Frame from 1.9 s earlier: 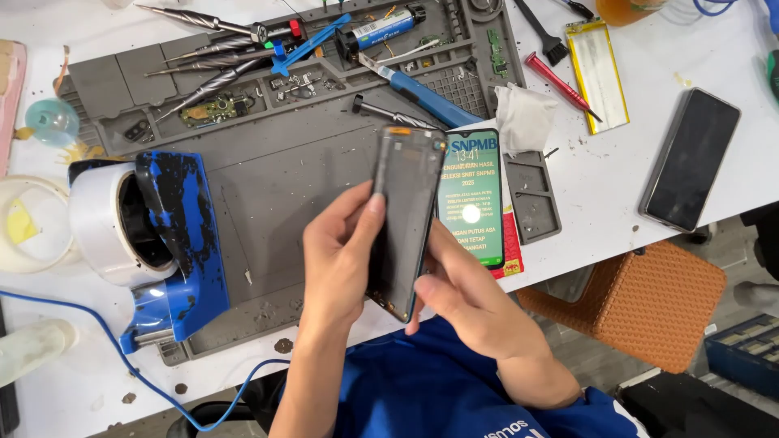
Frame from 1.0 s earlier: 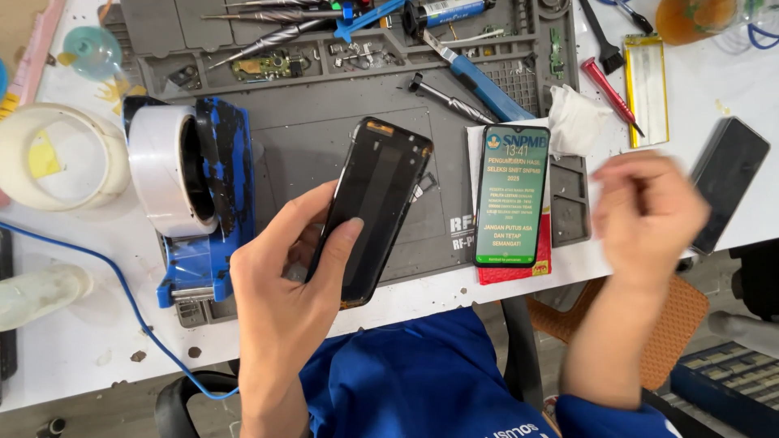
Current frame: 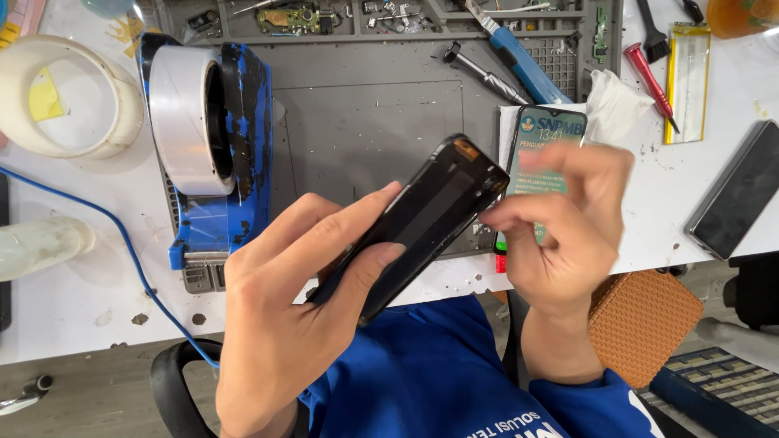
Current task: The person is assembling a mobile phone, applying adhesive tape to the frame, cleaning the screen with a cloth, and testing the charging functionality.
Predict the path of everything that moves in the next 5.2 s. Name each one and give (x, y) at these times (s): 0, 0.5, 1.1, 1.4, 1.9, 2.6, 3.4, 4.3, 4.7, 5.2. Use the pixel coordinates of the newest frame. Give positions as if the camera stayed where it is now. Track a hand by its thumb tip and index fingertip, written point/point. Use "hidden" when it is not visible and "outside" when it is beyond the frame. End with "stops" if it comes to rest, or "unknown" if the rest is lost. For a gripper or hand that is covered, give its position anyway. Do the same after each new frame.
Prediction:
black and blue Vivo back cover: (414, 226) (399, 161) (404, 166) (393, 168) (391, 165) (381, 152) (505, 209) (459, 173) (362, 233) (27, 344)
tiny dark side button strip: (482, 217) (452, 175) hidden hidden hidden hidden hidden hidden hidden hidden
left hand: (394, 239)/(392, 189) (382, 193)/(369, 174) (386, 194)/(367, 184) (376, 198)/(366, 206) (374, 197)/(362, 197) (368, 186)/(352, 196) (469, 224)/(436, 198) (463, 242)/(469, 199) (376, 307)/(345, 304) (105, 409)/(37, 437)
right hand: (509, 198)/(490, 214) (468, 168)/(461, 171) (485, 166)/(456, 173) (472, 170)/(446, 174) (490, 165)/(451, 177) (601, 169)/(560, 194) (490, 287)/(565, 146) (425, 236)/(442, 132) (427, 337)/(395, 164) (195, 265)/(297, 135)

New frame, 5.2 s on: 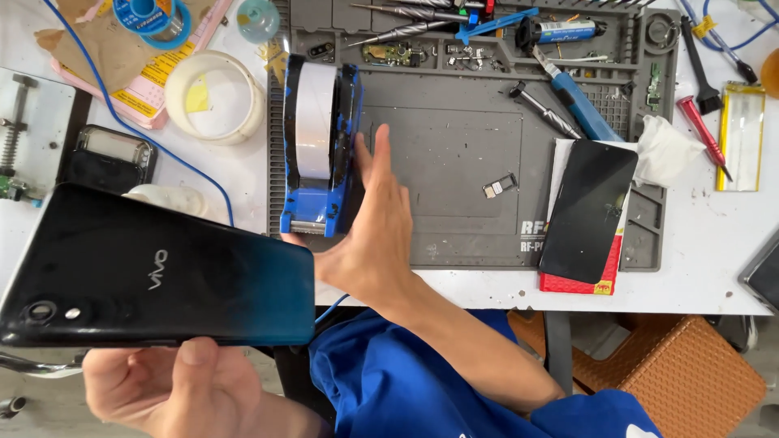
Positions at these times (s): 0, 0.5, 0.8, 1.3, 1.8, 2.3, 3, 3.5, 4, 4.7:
black and blue Vivo back cover: (161, 270) (159, 278) (228, 256) (223, 249) (250, 196) (277, 207) (244, 188) (256, 185) (216, 210) (236, 207)
blue tape dispenser with tape roll: (319, 146) (318, 143) (328, 142) (331, 136) (330, 140) (320, 134) stops
small piece of clear tape: hidden hidden hidden hidden hidden hidden (316, 209) (305, 213) (293, 232) (301, 223)
left hand: (199, 338)/(157, 342) (196, 348)/(121, 354) (257, 314)/(210, 309) (248, 301)/(210, 298) (269, 228)/(222, 216) (308, 238)/(267, 220) (301, 238)/(268, 218) (305, 237)/(279, 216) (275, 246)/(248, 230) (295, 244)/(263, 222)
right hand: (283, 234)/(386, 136) (301, 226)/(365, 144) (383, 205)/(380, 193) (368, 197)/(374, 215) (366, 231)/(368, 226) (389, 227)/(396, 236) (323, 220)/(326, 222) (312, 219)/(316, 215) (310, 223)/(310, 216) (300, 210)/(311, 212)

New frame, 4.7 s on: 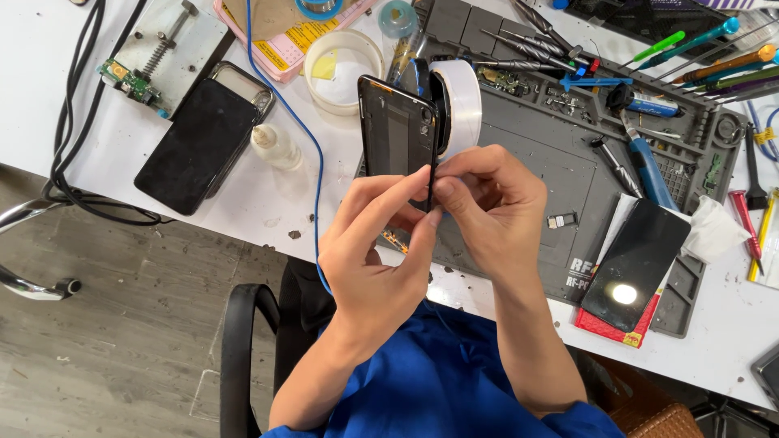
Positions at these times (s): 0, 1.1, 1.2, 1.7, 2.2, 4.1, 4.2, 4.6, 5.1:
black and blue Vivo back cover: (397, 156) (418, 184) (420, 186) (541, 201) (701, 280) (701, 287) (698, 285) (709, 295) (719, 309)
red and white flat packet: (613, 327) (613, 327) (613, 327) (613, 327) (613, 327) (613, 327) (613, 327) (613, 327) (663, 306)
small piece of clear tape: (432, 189) (428, 213) (431, 212) (509, 226) (706, 262) (702, 271) (702, 266) hidden hidden
left hand: (426, 204)/(426, 173) (393, 212)/(401, 204) (411, 197)/(398, 210) (530, 253)/(483, 196) (565, 234)/(571, 225) unknown
right hand: (437, 177)/(443, 182) (394, 286)/(455, 137) (390, 283)/(464, 140) (487, 262)/(627, 192) (653, 287)/(776, 287) (654, 302)/outside (654, 296)/outside (676, 308)/(774, 300) (694, 335)/(777, 313)

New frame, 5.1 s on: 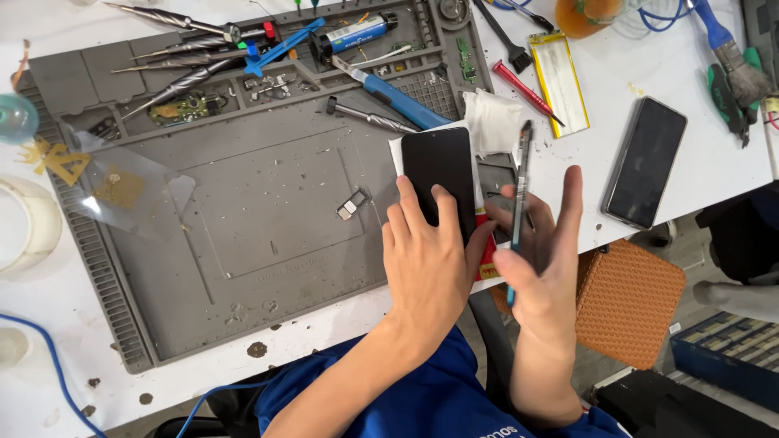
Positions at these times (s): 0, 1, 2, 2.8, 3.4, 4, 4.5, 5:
black and blue Vivo back cover: (520, 209) (491, 236) (353, 239) (329, 215) (344, 214) (350, 224) (317, 198) (297, 196)
phone body with screen and exposed back: (438, 189) (389, 237) (303, 213) (331, 219) (349, 218) (362, 230) (332, 205) (308, 200)
red and white flat packet: (480, 231) (433, 244) (274, 227) (272, 208) (294, 214) (299, 231) (267, 212) (250, 209)
small piece of clear tape: hidden hidden (330, 244) (304, 220) (305, 219) (306, 218) (276, 201) (257, 197)
left hand: (489, 218)/(436, 191) (393, 243)/(363, 232) (308, 236)/(355, 198) (287, 225)/(343, 186) (323, 216)/(341, 231) (322, 217)/(341, 201) (312, 202)/(282, 169) (296, 195)/(250, 162)
right hand: (499, 260)/(574, 174) (494, 300)/(460, 217) (338, 298)/(357, 227) (326, 273)/(323, 212) (361, 265)/(338, 220) (406, 304)/(424, 212) (388, 271)/(408, 208) (352, 272)/(368, 189)

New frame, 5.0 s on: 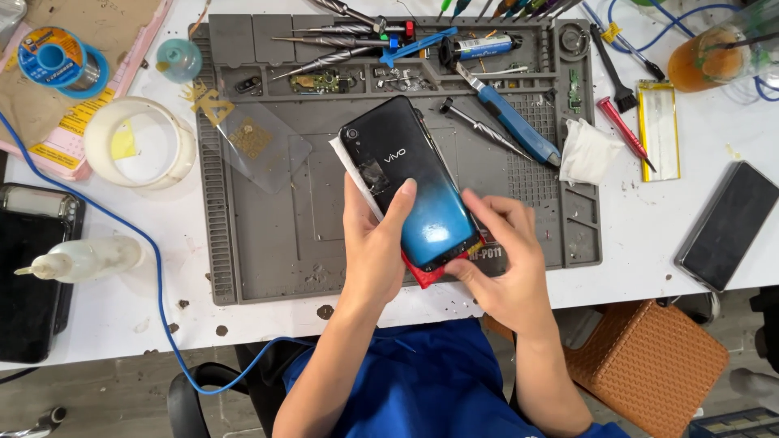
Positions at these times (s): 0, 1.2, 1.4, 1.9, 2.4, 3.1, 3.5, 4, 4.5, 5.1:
black and blue Vivo back cover: (409, 183) (422, 194) (422, 196) (431, 197) (431, 202) (431, 224) (411, 237) (432, 204) (401, 294) (446, 183)
phone body with screen and exposed back: (413, 189) (421, 197) (421, 199) (416, 205) (428, 204) (431, 225) (411, 237) (430, 201) (401, 290) (446, 179)
red and white flat packet: (363, 185) (376, 198) (376, 199) (379, 204) (380, 204) (381, 210) (367, 214) (425, 190) (388, 282) (446, 170)
small piece of clear tape: (374, 175) (389, 191) (391, 193) hidden hidden (399, 207) (386, 232) hidden hidden hidden
left hand: (412, 181)/(369, 144) (391, 195)/(388, 160) (404, 190)/(388, 156) (408, 191)/(394, 161) (410, 195)/(398, 173) (420, 212)/(430, 217) (418, 231)/(411, 265) (413, 234)/(392, 254) (424, 267)/(407, 281) (404, 194)/(402, 185)
right hand: (443, 262)/(474, 191) (428, 242)/(446, 200) (430, 246)/(447, 203) (439, 246)/(470, 206) (437, 253)/(461, 212) (469, 252)/(467, 195) (443, 260)/(463, 195) (432, 227)/(450, 135) (441, 245)/(436, 223) (472, 169)/(439, 162)

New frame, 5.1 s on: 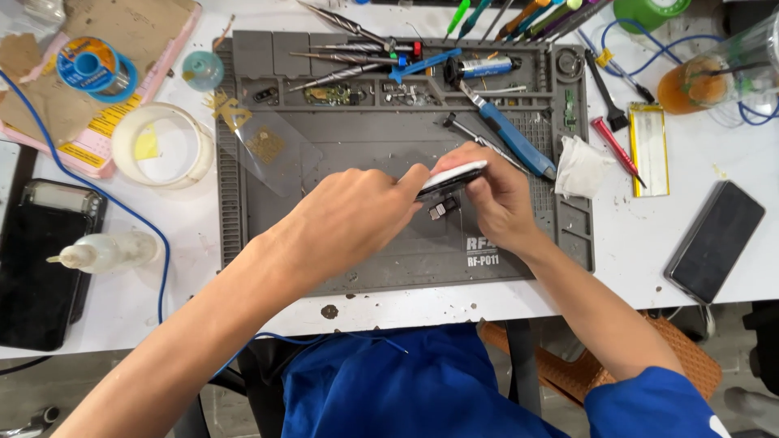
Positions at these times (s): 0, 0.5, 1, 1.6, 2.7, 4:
black and blue Vivo back cover: (448, 187) (433, 280) (446, 221) (424, 229) (433, 239) (486, 255)
phone body with screen and exposed back: (448, 184) (432, 279) (443, 219) (424, 229) (433, 239) (483, 254)
red and white flat packet: (448, 175) (415, 260) (444, 196) (465, 229) (432, 176) (472, 238)
small piece of clear tape: hidden hidden hidden (395, 209) (412, 236) hidden
left hand: (409, 197)/(407, 189) (443, 256)/(436, 276) (431, 234)/(421, 236) (424, 212)/(417, 237) (436, 228)/(430, 250) (487, 323)/(449, 279)
right hand: (473, 175)/(442, 168) (437, 208)/(432, 208) (451, 184)/(441, 188) (461, 172)/(448, 151) (466, 163)/(452, 175) (483, 202)/(474, 196)

